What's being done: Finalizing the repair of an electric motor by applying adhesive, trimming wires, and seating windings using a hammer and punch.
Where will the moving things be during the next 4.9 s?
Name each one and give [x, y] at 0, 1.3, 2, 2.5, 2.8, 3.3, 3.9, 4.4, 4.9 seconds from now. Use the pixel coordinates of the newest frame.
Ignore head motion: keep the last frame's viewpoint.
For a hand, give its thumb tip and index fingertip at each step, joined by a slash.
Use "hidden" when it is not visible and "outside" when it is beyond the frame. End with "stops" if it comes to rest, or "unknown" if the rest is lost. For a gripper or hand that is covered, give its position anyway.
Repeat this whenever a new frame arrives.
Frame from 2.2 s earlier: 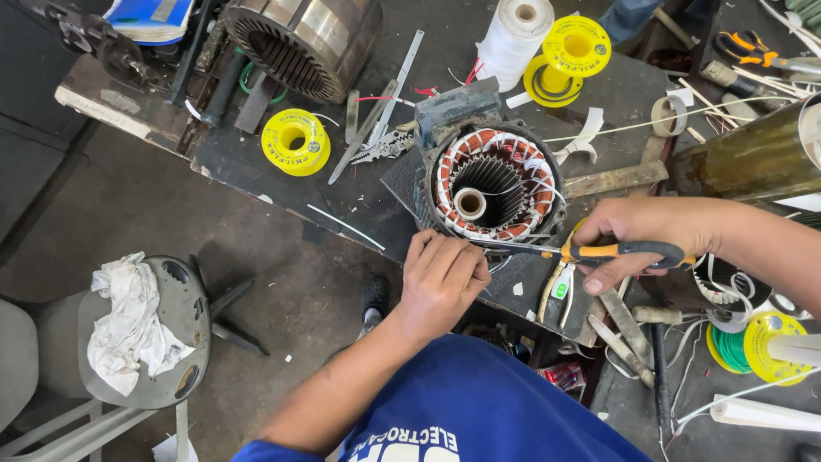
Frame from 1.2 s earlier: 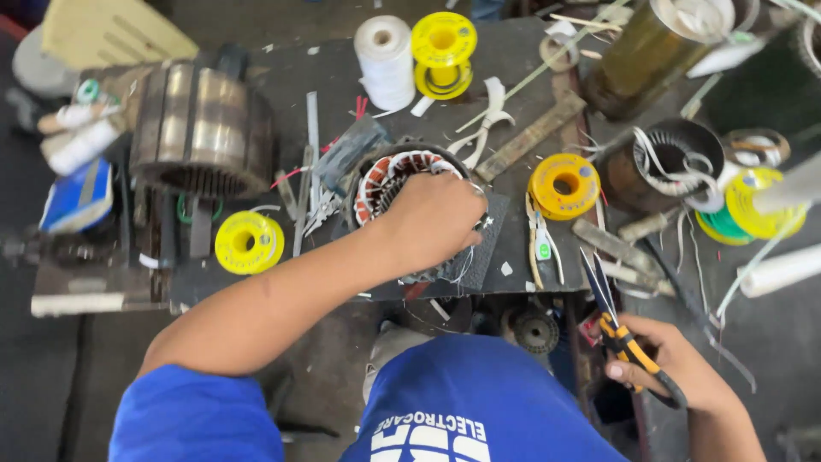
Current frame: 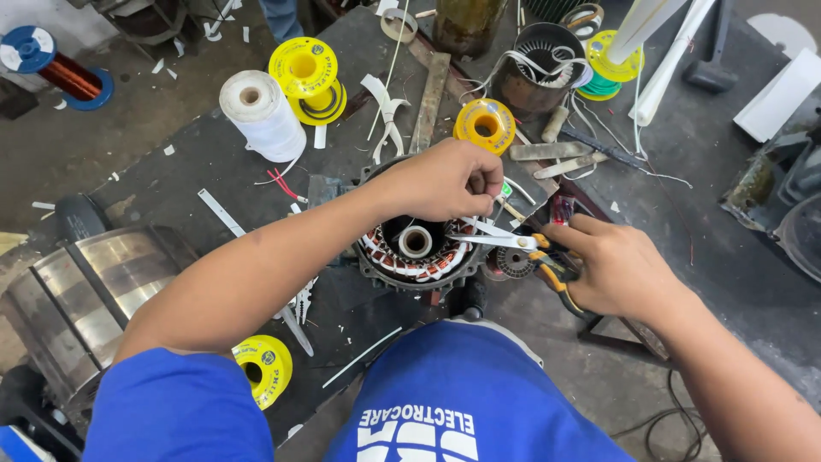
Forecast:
orange and black scissors: [536, 250] [573, 162] [478, 183] [488, 204] [495, 218] stops
small spool of white binding tape: [414, 241] [414, 241] [444, 265] [487, 301] outside outside outside outside outside
left hand: [487, 207]/[485, 203] [435, 97]/[427, 77] [401, 236]/[404, 243] [424, 349]/[417, 262] outside outside outside outside outside
right hand: [545, 272]/[542, 235] [579, 194]/[571, 150] [492, 202]/[474, 187] [564, 242]/[471, 205] [443, 408]/[344, 422] outside outside outside outside

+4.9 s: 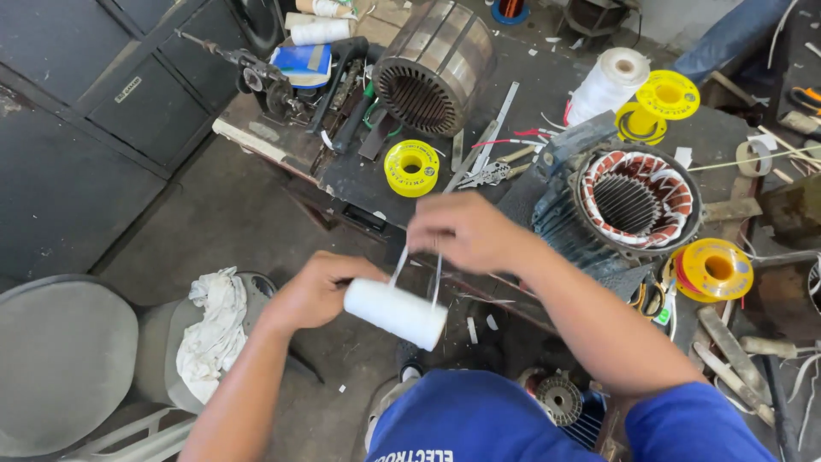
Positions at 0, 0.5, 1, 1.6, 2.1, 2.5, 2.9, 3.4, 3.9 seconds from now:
small spool of white binding tape: [395, 313] [363, 212] [183, 95] [411, 213] [413, 331] [338, 240] [392, 320] [383, 260] [360, 221]
left hand: [374, 287]/[388, 285] [317, 223]/[337, 207] [148, 132]/[134, 86] [357, 224]/[393, 198] [382, 307]/[397, 297] [324, 270]/[325, 255] [369, 297]/[380, 292] [344, 255]/[360, 243] [330, 240]/[335, 226]
right hand: [407, 240]/[409, 247] [448, 318]/[416, 307] [557, 371]/[541, 366] [435, 291]/[423, 294] [428, 253]/[435, 259] [423, 299]/[416, 303] [417, 249]/[409, 253] [422, 283]/[414, 292] [421, 308]/[413, 320]

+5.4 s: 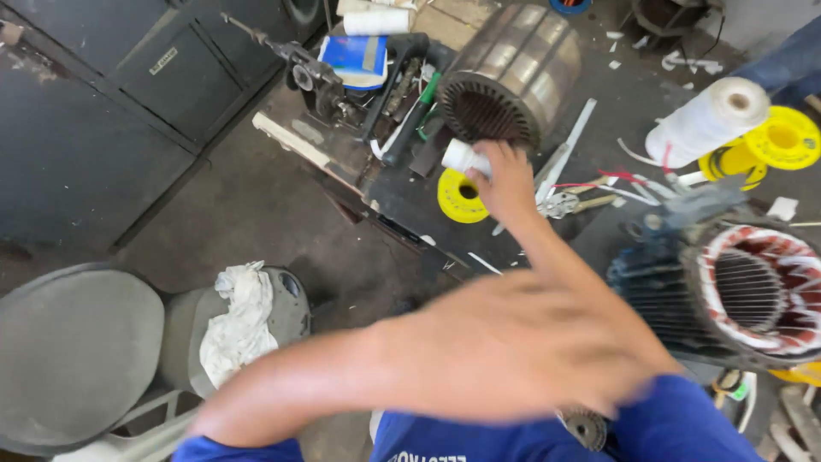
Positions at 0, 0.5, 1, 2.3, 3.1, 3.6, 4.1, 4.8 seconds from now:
small spool of white binding tape: [467, 159] [467, 136] [461, 140] [476, 154] stops
right hand: [469, 171]/[478, 149] [467, 155]/[469, 129] [458, 180]/[468, 142] outside [768, 394]/[769, 384] outside outside outside

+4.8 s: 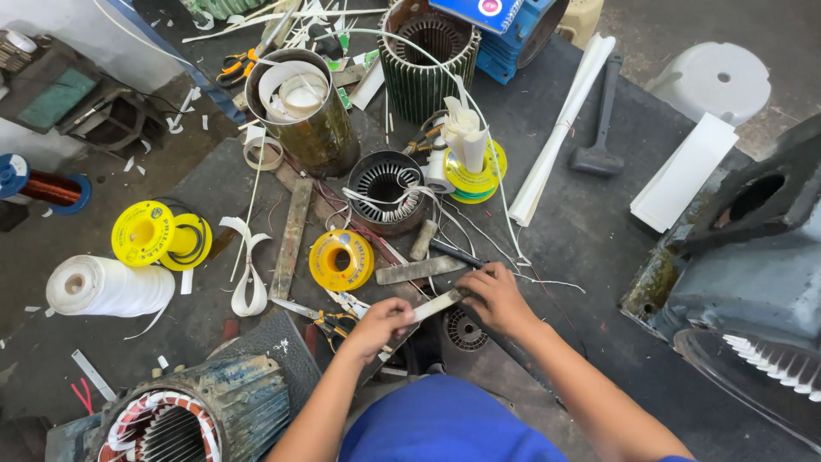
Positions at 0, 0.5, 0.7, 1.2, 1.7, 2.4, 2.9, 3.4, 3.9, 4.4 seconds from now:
blue motor housing with copper windings: [186, 417] [186, 417] [186, 417] [186, 417] [198, 424] [201, 420] [205, 416] [198, 416] [185, 421] [176, 424]
flat pale wooden stick: [435, 305] [402, 301] [319, 322] outside outside outside outside outside outside outside
left hand: [413, 319]/[412, 316] [377, 366]/[373, 358] outside/[266, 439] outside/[18, 454] [64, 454]/[51, 443] outside/[59, 454] outside/[63, 458] outside outside outside
right hand: [463, 300]/[458, 285] [397, 266]/[385, 276] [275, 298]/[275, 317] outside outside outside outside outside outside outside

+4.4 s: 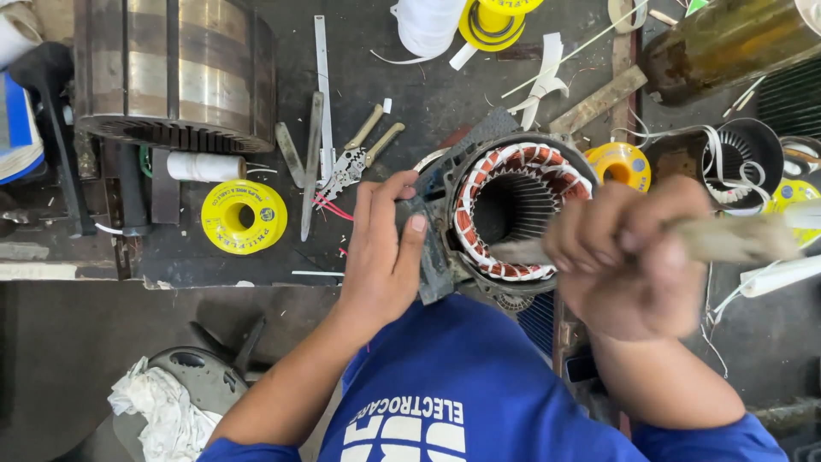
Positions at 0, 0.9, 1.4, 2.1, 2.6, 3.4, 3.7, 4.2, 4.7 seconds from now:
blue motor housing with copper windings: [516, 216] [510, 207] [519, 212] [520, 193] [511, 178] [508, 173] [506, 173] stops
flat pale wooden stick: [641, 244] [529, 221] [580, 221] [557, 245] [612, 276] [558, 275] [569, 286] [533, 274] [498, 234]
dark square turntable plate: [485, 193] [484, 189] [492, 189] [463, 185] [455, 179] [456, 205] [454, 201] [449, 207] [448, 209]
left hand: [415, 215]/[413, 177] [420, 239]/[424, 205] [450, 281]/[444, 234] [498, 297]/[428, 167] [499, 289]/[427, 186] [456, 251]/[439, 108] [462, 251]/[438, 116] [468, 256]/[424, 123] [469, 240]/[417, 131]
right hand: [662, 253]/[638, 246] [507, 200]/[505, 226] [603, 196]/[585, 230] [532, 251]/[533, 269] [573, 264]/[565, 283] [549, 226]/[522, 253] [554, 236]/[539, 271] [530, 209]/[499, 242] [477, 182]/[460, 218]

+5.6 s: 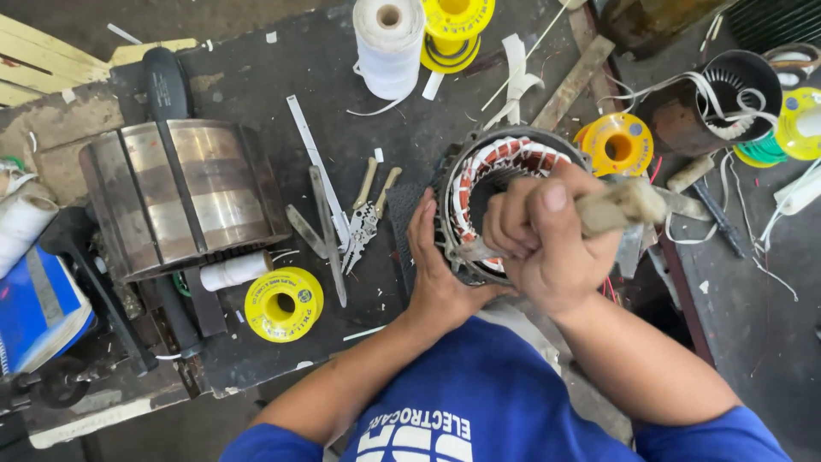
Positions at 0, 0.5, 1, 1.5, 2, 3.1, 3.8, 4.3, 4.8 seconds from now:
blue motor housing with copper windings: [520, 208] [524, 204] [525, 214] [517, 225] [519, 230] [503, 246] [507, 229] [508, 258] [534, 334]
flat pale wooden stick: [564, 221] [500, 250] [568, 242] [724, 135] [686, 164] [761, 245] stops
left hand: [521, 289]/[431, 201] [494, 264]/[428, 208] [511, 283]/[432, 208] [460, 316]/[430, 268] [474, 222]/[443, 170] [393, 214]/[423, 189] [411, 231]/[429, 203] [406, 268]/[416, 238] [454, 342]/[439, 298]
right hand: [556, 182]/[544, 225] [471, 239]/[475, 250] [536, 263]/[565, 261] outside/[808, 127] [718, 191]/[719, 161] [570, 175]/[608, 188] [487, 286]/[514, 299] [534, 323]/[541, 304] [588, 310]/[590, 313]

